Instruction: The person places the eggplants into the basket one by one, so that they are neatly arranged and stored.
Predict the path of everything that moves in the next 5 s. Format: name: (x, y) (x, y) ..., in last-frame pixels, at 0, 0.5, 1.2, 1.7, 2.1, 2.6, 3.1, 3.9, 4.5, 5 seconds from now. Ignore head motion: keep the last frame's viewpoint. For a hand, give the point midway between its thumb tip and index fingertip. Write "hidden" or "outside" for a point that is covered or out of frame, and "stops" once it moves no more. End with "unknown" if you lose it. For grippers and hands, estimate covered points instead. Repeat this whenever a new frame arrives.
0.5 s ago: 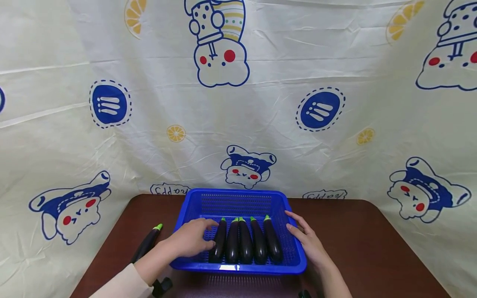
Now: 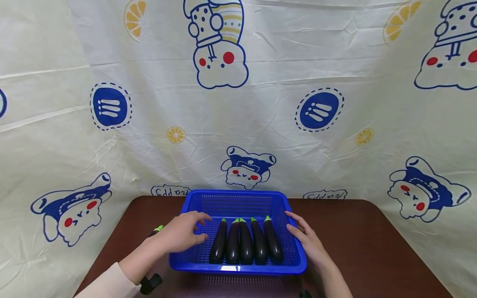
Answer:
dark purple eggplant with green stem: (147, 248) (147, 248) (147, 248) (147, 248) (146, 251) (145, 250) (145, 245) (147, 236) (150, 230) (162, 223)
left hand: (219, 227) (203, 218) (176, 222) (167, 239) (166, 245) (166, 244) (165, 238) (167, 229) (171, 224) (181, 217)

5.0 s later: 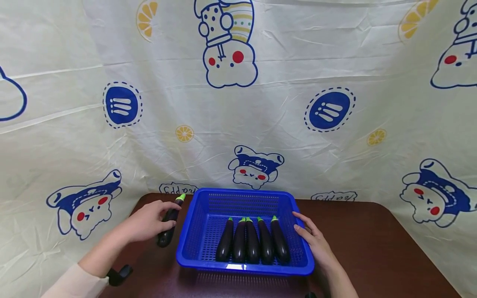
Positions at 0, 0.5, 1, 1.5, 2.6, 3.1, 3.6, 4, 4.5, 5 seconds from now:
dark purple eggplant with green stem: (170, 221) (182, 218) (193, 218) (199, 220) (208, 230) (210, 234) (211, 236) stops
left hand: (188, 215) (200, 212) (210, 212) (217, 215) (226, 226) (227, 229) (227, 231) stops

